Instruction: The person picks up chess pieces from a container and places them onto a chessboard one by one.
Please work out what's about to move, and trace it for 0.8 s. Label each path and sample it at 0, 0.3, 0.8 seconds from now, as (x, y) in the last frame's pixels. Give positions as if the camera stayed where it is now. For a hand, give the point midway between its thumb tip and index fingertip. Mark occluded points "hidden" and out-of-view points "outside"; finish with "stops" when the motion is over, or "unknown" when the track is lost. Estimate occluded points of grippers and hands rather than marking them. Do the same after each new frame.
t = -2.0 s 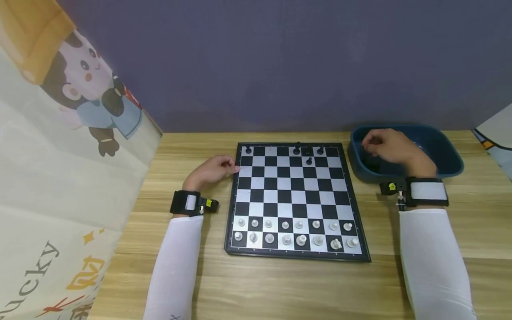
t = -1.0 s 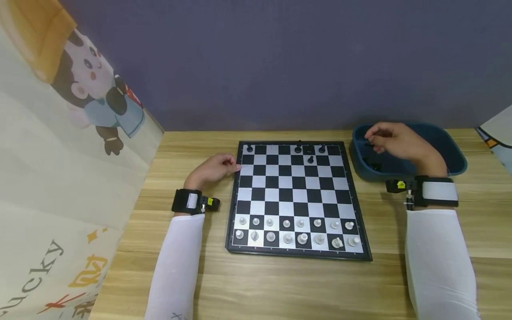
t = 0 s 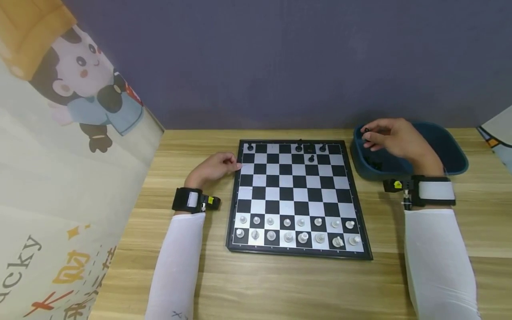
black chess queen: (366, 133) (361, 135) (352, 130)
right hand: (368, 132) (364, 131) (356, 123)

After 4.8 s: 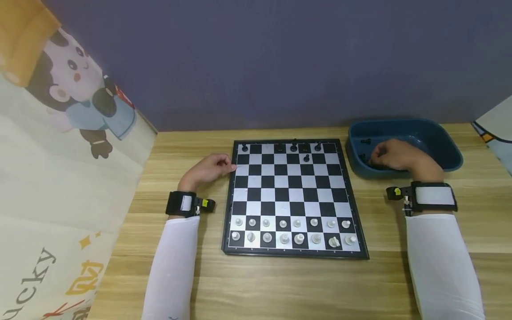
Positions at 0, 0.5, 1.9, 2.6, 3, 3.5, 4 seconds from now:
black chess pawn: (371, 161) (372, 150) (318, 144) (266, 147) (256, 153) (252, 156) (252, 158)
right hand: (377, 160) (377, 149) (324, 140) (267, 145) (257, 151) (254, 155) (258, 150)

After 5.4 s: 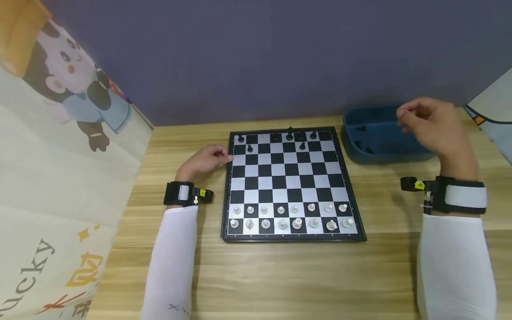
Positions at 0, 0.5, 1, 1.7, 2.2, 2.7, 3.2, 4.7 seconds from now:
black chess knight: hidden hidden (364, 149) (373, 141) (375, 123) (371, 116) (357, 120) (263, 127)
right hand: (403, 112) (373, 134) (371, 147) (378, 137) (378, 121) (373, 116) (357, 116) (263, 123)

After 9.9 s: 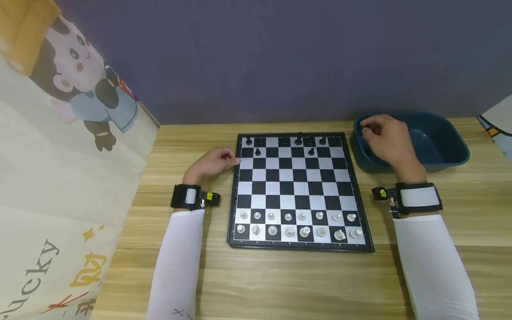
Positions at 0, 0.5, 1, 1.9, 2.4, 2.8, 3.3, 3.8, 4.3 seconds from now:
black chess rook: (366, 128) (343, 137) (337, 139) stops
right hand: (368, 124) (350, 131) (347, 132) (345, 131) (348, 128) (366, 121) (373, 140) (375, 149) (372, 150)

